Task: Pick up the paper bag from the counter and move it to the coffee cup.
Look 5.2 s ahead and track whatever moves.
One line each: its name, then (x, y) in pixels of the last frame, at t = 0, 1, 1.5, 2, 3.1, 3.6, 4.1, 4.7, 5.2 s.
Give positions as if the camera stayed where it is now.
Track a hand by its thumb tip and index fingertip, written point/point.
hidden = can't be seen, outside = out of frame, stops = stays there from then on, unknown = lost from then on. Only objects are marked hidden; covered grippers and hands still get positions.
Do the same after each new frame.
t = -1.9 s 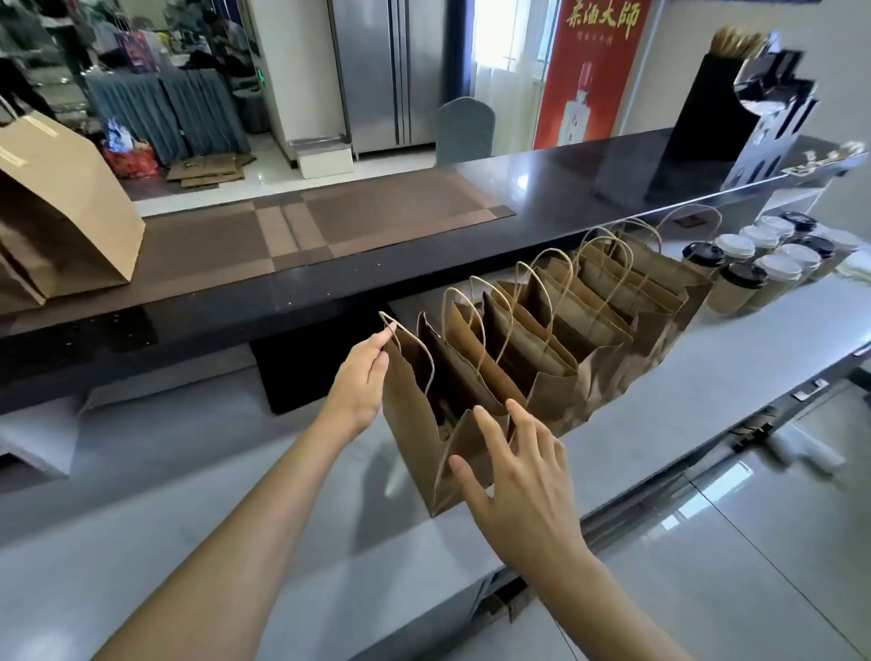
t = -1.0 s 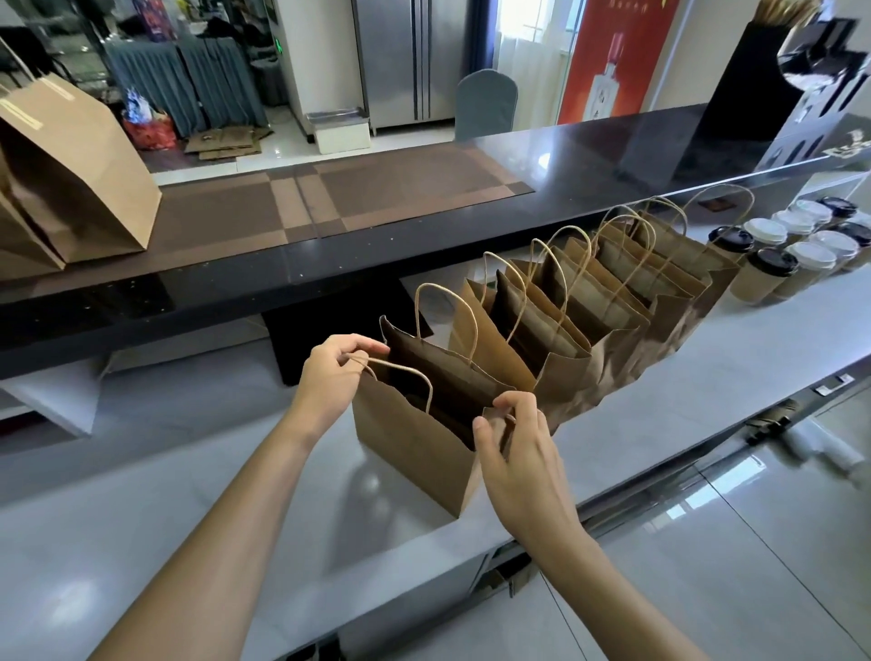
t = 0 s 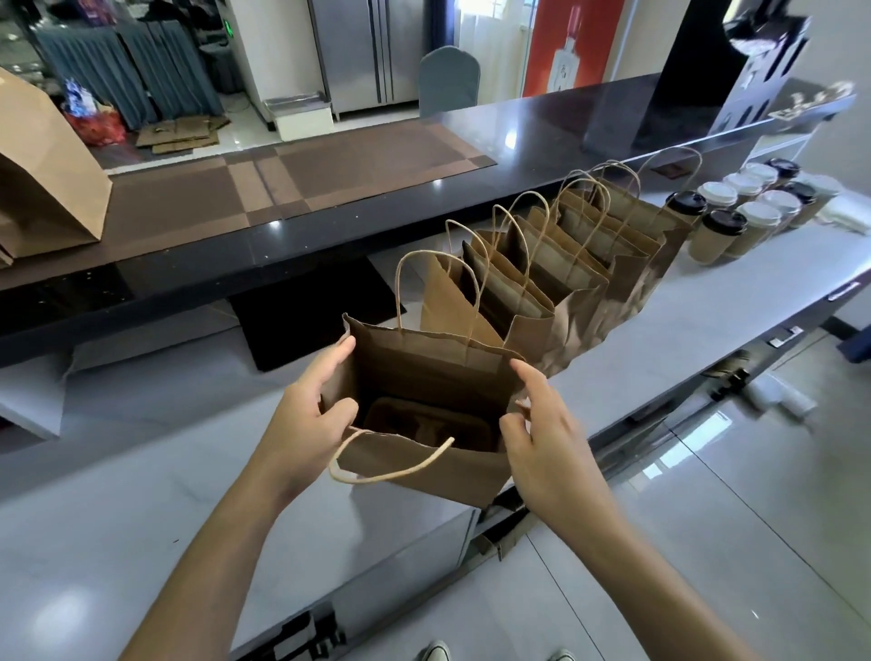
brown paper bag with handles: (429, 416) (690, 464) outside outside outside outside outside outside outside
left hand: (346, 405)/(356, 335) (603, 431)/(632, 359) (782, 441)/(818, 373) outside outside outside outside outside outside
right hand: (511, 406)/(516, 355) (829, 494)/(826, 436) outside outside outside outside outside outside outside

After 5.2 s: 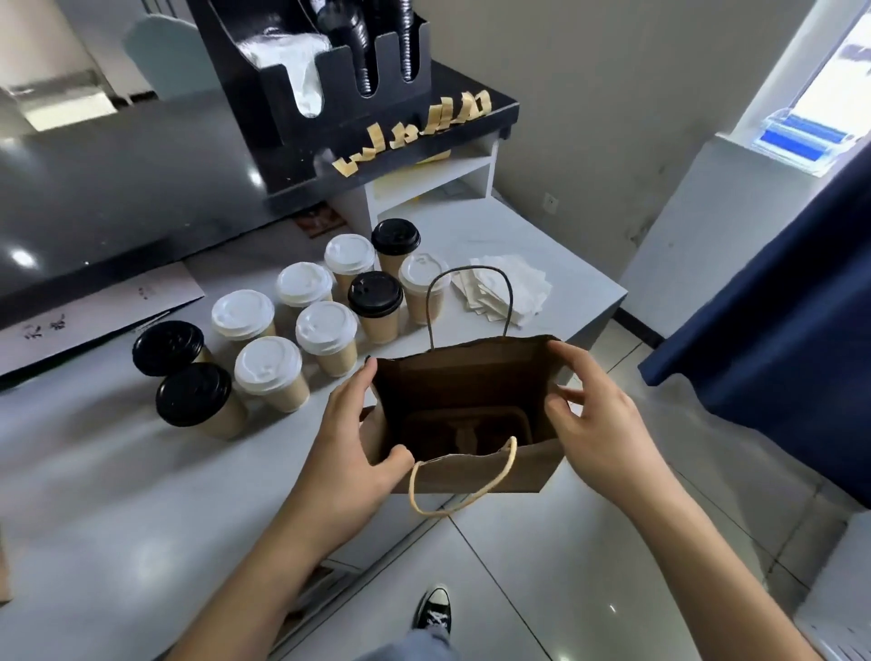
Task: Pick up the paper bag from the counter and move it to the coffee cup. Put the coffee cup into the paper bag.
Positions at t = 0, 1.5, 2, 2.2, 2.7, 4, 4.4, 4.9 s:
brown paper bag with handles: (465, 418) (411, 335) (419, 328) (419, 328) (419, 324) (414, 315) (413, 317) (409, 326)
coffee cup with white lid: (425, 284) (425, 284) (425, 284) (425, 284) (425, 284) (448, 171) (426, 156) (392, 305)
left hand: (395, 439)/(369, 353) (389, 379)/(313, 329) (374, 341)/(367, 333) (385, 350)/(370, 337) (404, 365)/(374, 320) (417, 365)/(381, 317) (417, 367)/(358, 297) (418, 371)/(339, 285)
right hand: (546, 384)/(541, 333) (461, 293)/(434, 261) (459, 293)/(436, 263) (459, 288)/(437, 261) (440, 266)/(431, 240) (447, 184)/(454, 116) (442, 170)/(424, 96) (409, 331)/(359, 271)

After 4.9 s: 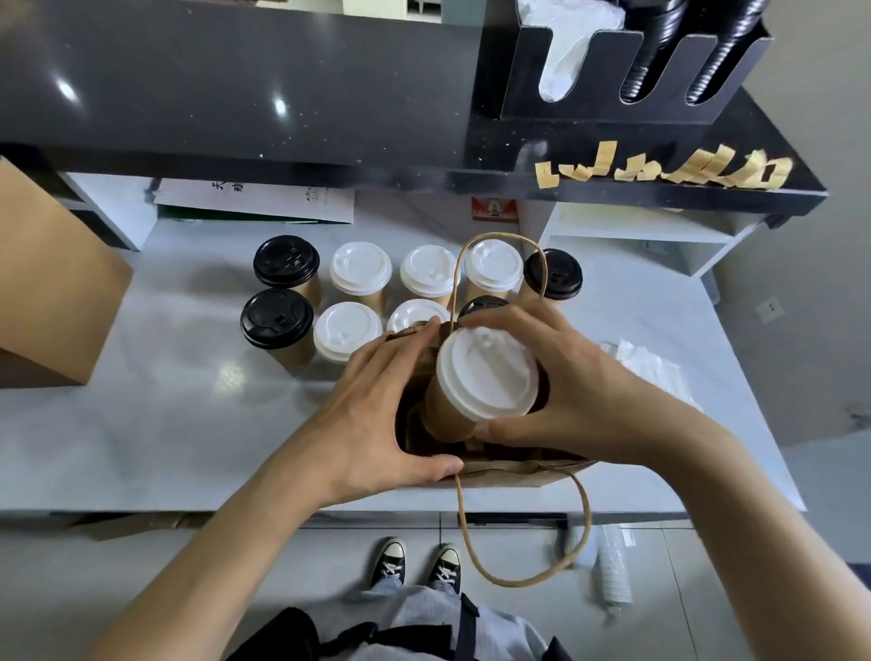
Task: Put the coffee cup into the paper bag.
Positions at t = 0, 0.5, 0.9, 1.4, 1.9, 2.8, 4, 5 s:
brown paper bag with handles: (483, 416) (481, 409) (482, 406) (476, 401) (487, 404) (523, 397) (514, 399) (511, 400)
coffee cup with white lid: (479, 382) (443, 409) (432, 423) (432, 426) (441, 419) (459, 416) stops
coffee cup with black lid: (550, 277) (550, 277) (550, 277) (550, 277) (550, 277) (547, 280) (640, 246) (531, 383)
left hand: (458, 474)/(441, 319) (453, 473)/(432, 324) (454, 475)/(435, 322) (460, 473)/(438, 324) (464, 478)/(455, 326) (467, 454)/(463, 330) (471, 420)/(472, 349) (491, 470)/(473, 339)
right hand: (475, 431)/(466, 324) (449, 448)/(420, 370) (441, 450)/(410, 384) (449, 444)/(408, 376) (456, 445)/(429, 362) (541, 278)/(552, 248) (624, 254)/(668, 191) (541, 430)/(515, 347)

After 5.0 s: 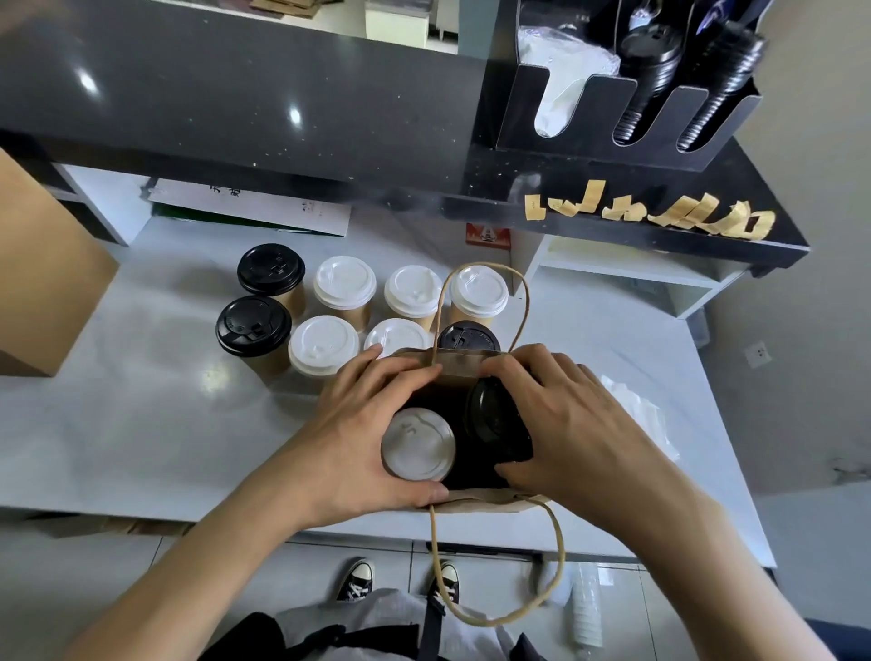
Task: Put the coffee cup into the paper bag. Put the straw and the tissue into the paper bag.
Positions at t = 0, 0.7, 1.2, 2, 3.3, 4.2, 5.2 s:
coffee cup with black lid: (497, 416) (483, 438) (478, 446) (479, 453) (497, 446) hidden hidden
left hand: (446, 504)/(442, 366) (443, 506)/(443, 370) (443, 512)/(444, 376) (444, 512)/(443, 376) (433, 390)/(465, 333) (694, 78)/outside outside
right hand: (503, 465)/(483, 378) (498, 442)/(469, 383) (495, 450)/(472, 390) (493, 433)/(471, 401) (549, 386)/(551, 346) (730, 69)/(715, 44) outside

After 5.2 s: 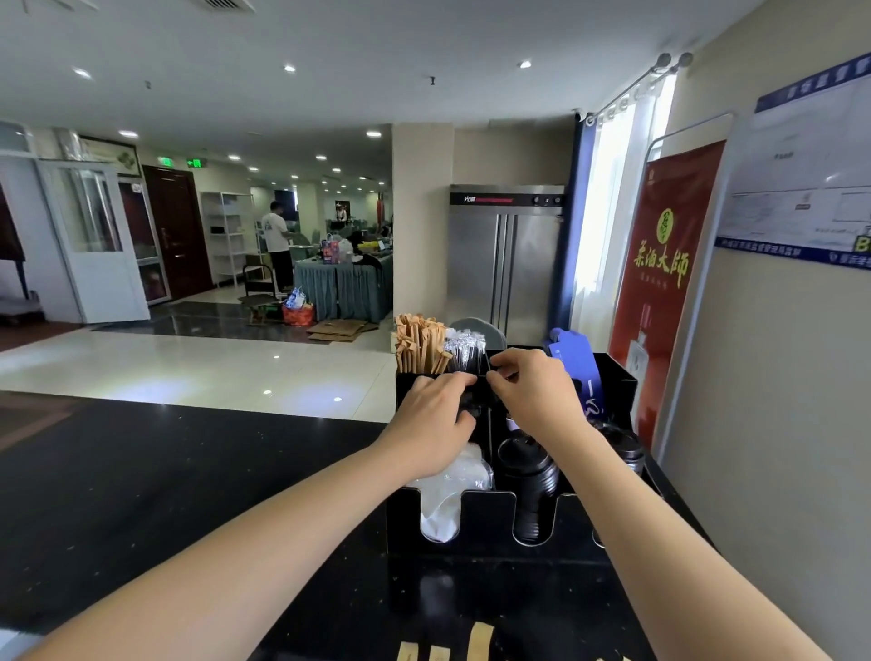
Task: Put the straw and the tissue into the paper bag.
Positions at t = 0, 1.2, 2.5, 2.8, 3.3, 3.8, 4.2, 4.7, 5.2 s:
wrapped black straws: hidden (457, 351) (489, 332) (474, 318) (461, 372) (371, 590) outside outside outside
left hand: (464, 407)/(474, 371) (443, 393)/(455, 363) (458, 363)/(465, 337) (465, 349)/(464, 321) (458, 416)/(459, 421) outside/(382, 641) outside outside outside
right hand: (491, 372)/(491, 360) (456, 359)/(461, 366) (495, 299)/(496, 301) (482, 278)/(489, 279) (461, 357)/(450, 337) (369, 592)/(368, 566) outside outside outside

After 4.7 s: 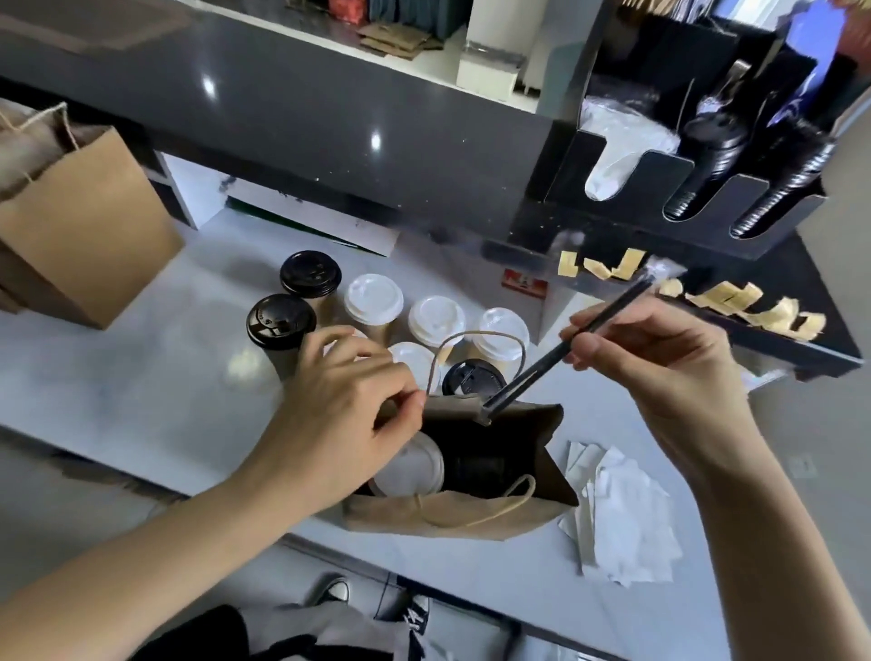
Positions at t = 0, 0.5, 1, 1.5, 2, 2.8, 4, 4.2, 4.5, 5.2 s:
brown paper bag with handles: (460, 470) (441, 455) (462, 477) (463, 471) (462, 472) (495, 482) (501, 476) (500, 476) (489, 473) (487, 473)
wrapped black straws: (574, 343) (465, 410) (448, 420) hidden hidden hidden hidden hidden hidden hidden
white tissue: (633, 517) (633, 517) (633, 517) (633, 517) (633, 517) (637, 505) (653, 473) (643, 464) (583, 417) (458, 458)
left hand: (413, 393)/(395, 407) (402, 503)/(416, 405) (399, 537)/(445, 399) (407, 513)/(449, 391) (420, 498)/(449, 401) (433, 525)/(469, 413) (443, 523)/(483, 415) (438, 515)/(480, 412) (442, 515)/(479, 406) (443, 511)/(478, 392)
right hand: (580, 357)/(578, 334) (466, 424)/(462, 411) (456, 438)/(439, 431) (471, 432)/(463, 420) (501, 436)/(488, 428) (591, 528)/(614, 521) (698, 466)/(696, 465) (673, 441)/(685, 436) (557, 443)/(559, 437) (437, 463)/(453, 482)

